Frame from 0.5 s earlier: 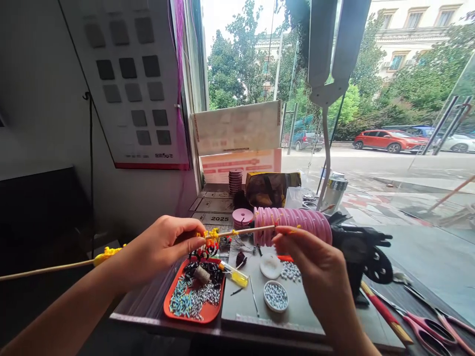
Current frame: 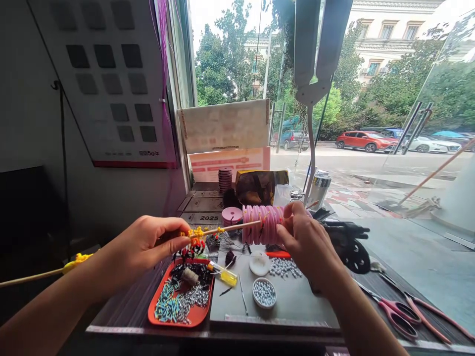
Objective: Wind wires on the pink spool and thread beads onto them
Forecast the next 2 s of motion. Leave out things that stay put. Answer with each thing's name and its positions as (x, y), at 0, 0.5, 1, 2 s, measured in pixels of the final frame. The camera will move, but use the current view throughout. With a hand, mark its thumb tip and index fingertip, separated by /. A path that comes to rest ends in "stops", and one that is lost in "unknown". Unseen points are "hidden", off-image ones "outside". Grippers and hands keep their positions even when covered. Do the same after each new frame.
right hand: (281, 226)/(285, 220) (263, 245)/(268, 243) (234, 243)/(229, 254) (268, 237)/(261, 235)

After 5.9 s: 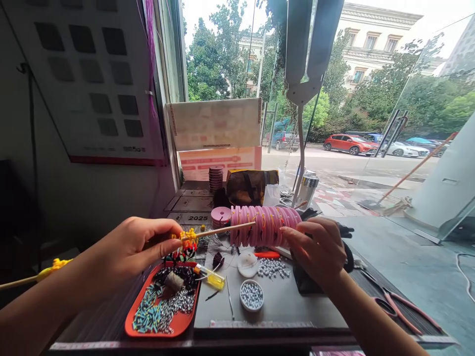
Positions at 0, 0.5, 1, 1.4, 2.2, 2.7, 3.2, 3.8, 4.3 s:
wooden stick with yellow beads: (111, 257) (111, 257) (103, 265) (106, 266) (112, 261) (126, 258) (116, 258) (128, 295) (112, 318)
long ribbed pink spool: (266, 225) (269, 228) (269, 228) (269, 228) (267, 226) (268, 226) (267, 226) (269, 236) (269, 236)
left hand: (187, 242)/(184, 253) (203, 243)/(196, 254) (202, 247)/(197, 259) (200, 249)/(194, 260) (200, 245)/(194, 257) (209, 246)/(201, 256) (201, 244)/(194, 257) (205, 312)/(215, 261) (94, 319)/(100, 332)
right hand: (288, 229)/(285, 233) (252, 280)/(241, 273) (237, 255)/(234, 260) (253, 248)/(242, 248) (295, 224)/(298, 236) (252, 251)/(251, 263) (302, 226)/(305, 241) (243, 282)/(240, 302) (205, 288)/(202, 303)

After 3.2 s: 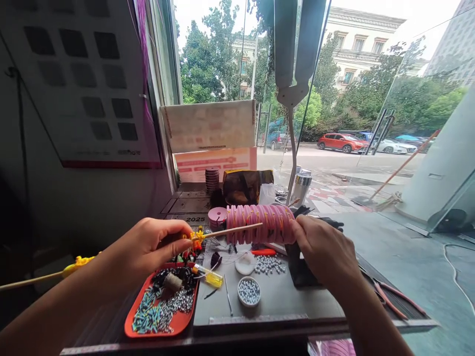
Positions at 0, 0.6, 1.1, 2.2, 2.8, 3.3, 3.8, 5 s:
wooden stick with yellow beads: (115, 259) (128, 295) (112, 320) (40, 337) (58, 330) (111, 331) outside (93, 354)
long ribbed pink spool: (261, 224) (264, 234) stops
left hand: (198, 243)/(191, 256) (203, 308)/(212, 260) (94, 321)/(100, 335) (26, 349)/outside (59, 334)/(59, 352) (111, 333)/(120, 348) (169, 353)/(180, 333) (83, 342)/(106, 329)
right hand: (294, 223)/(297, 237) (238, 277)/(236, 296) (203, 285)/(200, 300) (165, 243)/(164, 242) (194, 261)/(199, 251) (143, 322)/(155, 301) (197, 329)/(188, 340) (212, 348)/(191, 339)

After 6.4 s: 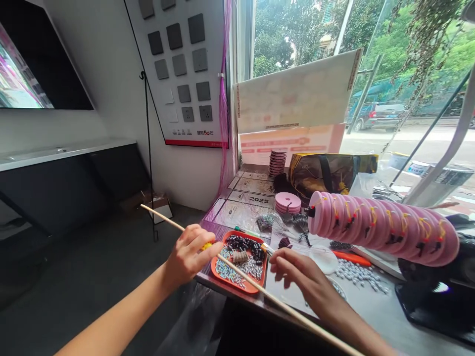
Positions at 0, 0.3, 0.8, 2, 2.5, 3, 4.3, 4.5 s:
wooden stick with yellow beads: (226, 262) (221, 235) (206, 243) (240, 263) (231, 277) (219, 283) (201, 294) (208, 298)
bundle of magenta wires: (224, 129) (224, 129) (220, 128) (226, 129) (225, 130) (224, 135) (218, 138) (218, 139)
left hand: (212, 248)/(221, 247) (204, 244)/(202, 235) (219, 200)/(222, 196) (200, 233)/(201, 235) (232, 260)/(221, 218) (219, 253)/(216, 228) (195, 273)/(207, 248) unknown
right hand: (274, 260)/(267, 269) (248, 269)/(241, 272) (245, 267)/(232, 274) (274, 281)/(253, 276) (270, 299)/(244, 281) (256, 307)/(234, 296) (257, 289)/(249, 297) (262, 288)/(256, 298)

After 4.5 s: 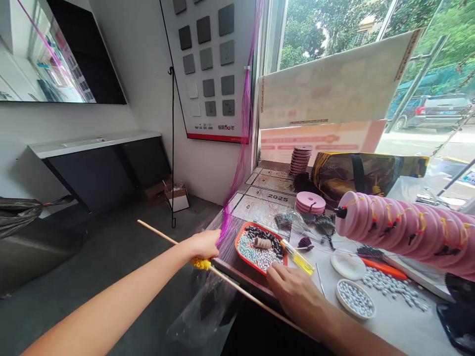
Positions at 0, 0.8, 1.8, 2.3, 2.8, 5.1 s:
wooden stick with yellow beads: (226, 279) (253, 299) (258, 332) stops
orange tray of beads: (261, 248) (257, 237) (253, 243) (254, 244) (255, 240) (257, 244)
bundle of magenta wires: (246, 129) (245, 132) (246, 132) (245, 136) (245, 132) (264, 105)
right hand: (278, 278)/(272, 287) (272, 258)/(268, 264) (270, 273)/(261, 271) (267, 274)/(260, 272) (269, 268)/(263, 269) unknown

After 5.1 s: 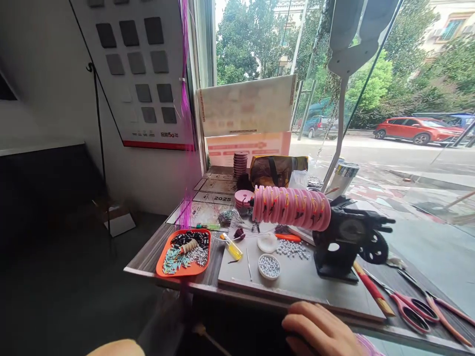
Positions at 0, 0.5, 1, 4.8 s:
yellow-handled tool: (233, 249) (233, 250) (242, 262) hidden

